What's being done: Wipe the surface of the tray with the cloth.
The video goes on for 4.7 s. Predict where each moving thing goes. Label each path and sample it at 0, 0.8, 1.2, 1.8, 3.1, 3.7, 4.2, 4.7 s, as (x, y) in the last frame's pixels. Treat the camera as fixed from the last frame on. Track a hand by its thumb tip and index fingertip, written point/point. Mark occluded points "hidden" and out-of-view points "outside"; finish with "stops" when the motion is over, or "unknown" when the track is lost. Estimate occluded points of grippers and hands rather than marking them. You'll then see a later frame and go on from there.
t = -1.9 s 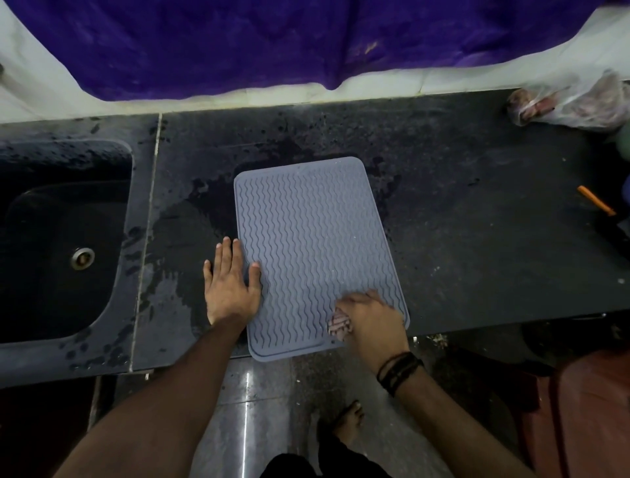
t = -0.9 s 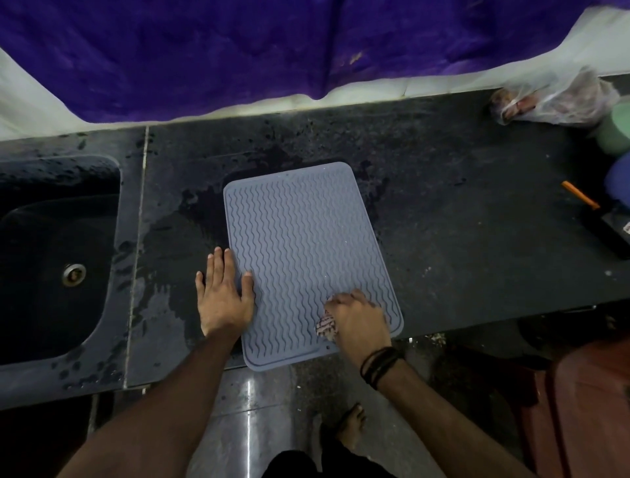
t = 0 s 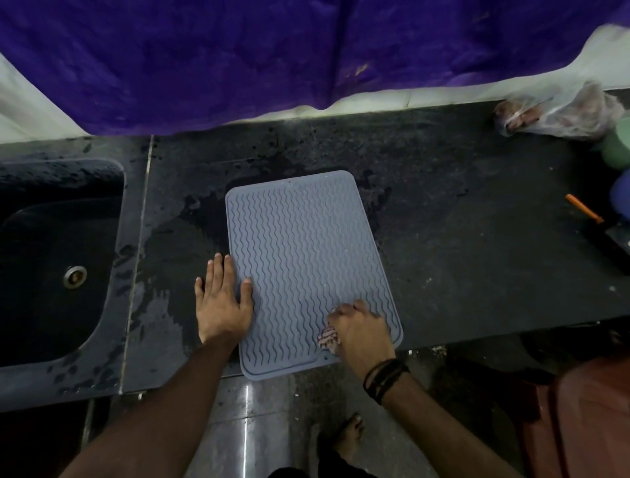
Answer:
small checkered cloth: (328, 339) (319, 307) (311, 293) (303, 261) (300, 214) (298, 201) (299, 188) (309, 222)
left hand: (246, 280)/(224, 258) (246, 281)/(224, 257) (246, 280)/(224, 257) (245, 264)/(222, 242) (246, 231)/(228, 210) stops
right hand: (330, 338)/(332, 318) (329, 301)/(324, 294) (325, 289)/(317, 276) (316, 256)/(310, 245) (313, 210)/(302, 198) (311, 196)/(299, 180) (313, 184)/(302, 173) (316, 218)/(309, 205)

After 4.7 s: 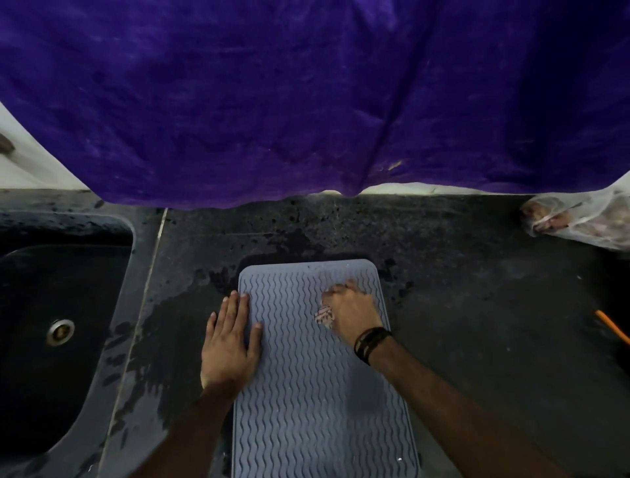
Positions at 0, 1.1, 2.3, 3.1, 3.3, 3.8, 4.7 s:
small checkered cloth: (325, 316) (335, 389) (332, 404) (316, 468) (312, 441) outside outside
left hand: (257, 325)/(240, 295) (256, 327)/(240, 297) (258, 376)/(248, 341) (247, 407)/(231, 368) stops
right hand: (333, 314)/(327, 297) (343, 388)/(337, 369) (345, 401)/(337, 378) (333, 462)/(326, 435) (332, 439)/(321, 412) outside/(341, 465) outside/(347, 457)

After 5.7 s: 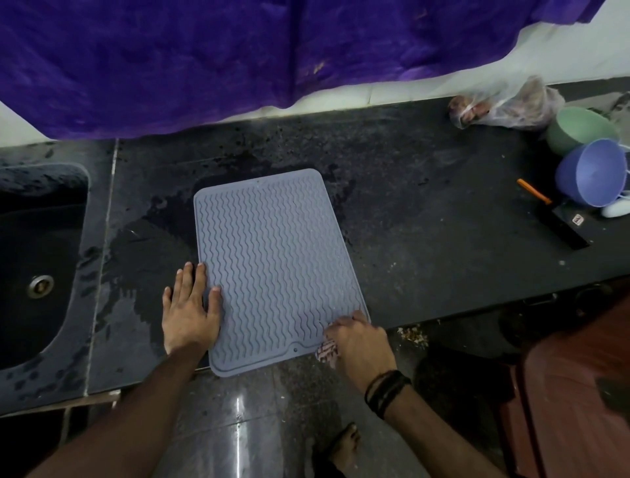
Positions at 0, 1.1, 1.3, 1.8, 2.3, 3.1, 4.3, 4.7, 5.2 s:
small checkered cloth: (327, 352) (328, 341) (330, 338) (319, 324) (312, 307) (306, 253) (297, 235) (297, 243) (283, 208)
left hand: (214, 289)/(197, 266) (215, 288)/(196, 266) (215, 289)/(197, 266) (215, 288)/(196, 265) (214, 289)/(196, 264) (211, 252)/(198, 233) (207, 228)/(193, 212) stops
right hand: (334, 345)/(328, 330) (337, 332)/(329, 315) (334, 331)/(330, 318) (327, 316)/(318, 299) (323, 302)/(313, 282) (318, 250)/(309, 236) (309, 231)/(300, 216) (309, 236)/(299, 222) (293, 202)/(286, 188)

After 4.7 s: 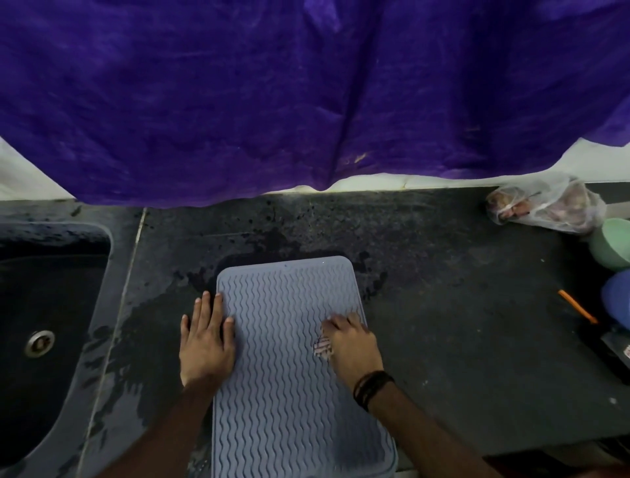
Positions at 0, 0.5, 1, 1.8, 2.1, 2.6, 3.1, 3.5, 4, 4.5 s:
small checkered cloth: (322, 348) (310, 303) (315, 281) (327, 309) (324, 292) (329, 320) (331, 372) (321, 355) (318, 369) (333, 451)
left hand: (227, 320)/(215, 295) (227, 318)/(213, 294) (228, 318)/(214, 294) (228, 318)/(214, 294) (228, 318)/(214, 294) (228, 319)/(215, 295) (227, 320)/(213, 295) (227, 319)/(212, 295) (228, 323)/(213, 298) (228, 363)/(216, 333)
right hand: (336, 342)/(326, 322) (322, 299)/(315, 279) (329, 277)/(319, 262) (337, 303)/(331, 291) (336, 286)/(329, 272) (343, 318)/(335, 308) (343, 366)/(339, 349) (333, 356)/(329, 335) (335, 370)/(328, 349) (346, 443)/(340, 419)

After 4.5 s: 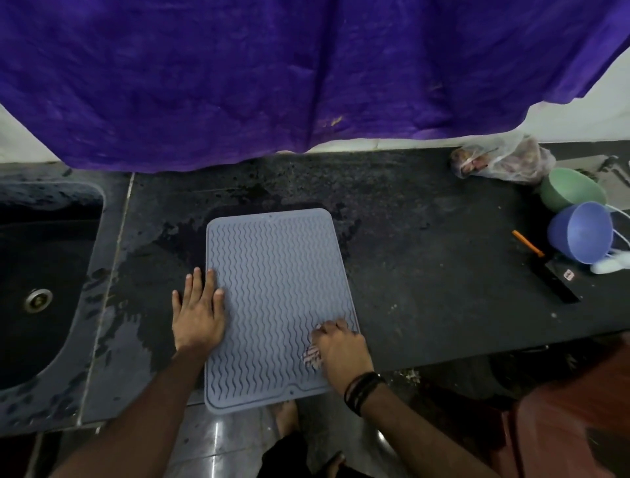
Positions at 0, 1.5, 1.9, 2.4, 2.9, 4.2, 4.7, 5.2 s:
small checkered cloth: (312, 357) (318, 354) (329, 396) (331, 381) (327, 364) (327, 357) (331, 363) (333, 363)
left hand: (218, 292)/(206, 271) (216, 315)/(206, 291) stops
right hand: (323, 349)/(318, 333) (330, 354)/(324, 334) (336, 392)/(333, 375) (344, 372)/(340, 355) (338, 357)/(332, 340) (336, 357)/(331, 336) (340, 360)/(335, 344) (341, 357)/(336, 345)

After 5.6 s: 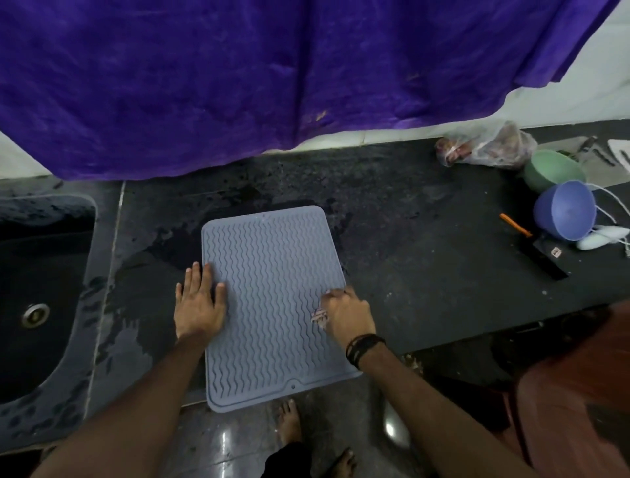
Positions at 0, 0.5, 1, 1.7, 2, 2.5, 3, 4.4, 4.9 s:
small checkered cloth: (320, 317) (314, 294) (309, 269) (300, 248) (297, 233) (297, 229) (301, 229) (312, 279) (318, 311)
left hand: (220, 284)/(203, 265) (216, 265)/(201, 250) (214, 265)/(199, 249) (213, 264)/(198, 248) (212, 263)/(198, 246) (210, 262)/(197, 245) (212, 263)/(198, 245) (214, 265)/(200, 248) (218, 274)/(202, 255)
right hand: (333, 313)/(327, 297) (323, 295)/(321, 279) (314, 270)/(314, 257) (305, 247)/(308, 239) (308, 227)/(302, 215) (304, 226)/(301, 217) (310, 222)/(306, 216) (319, 285)/(316, 269) (329, 315)/(323, 296)

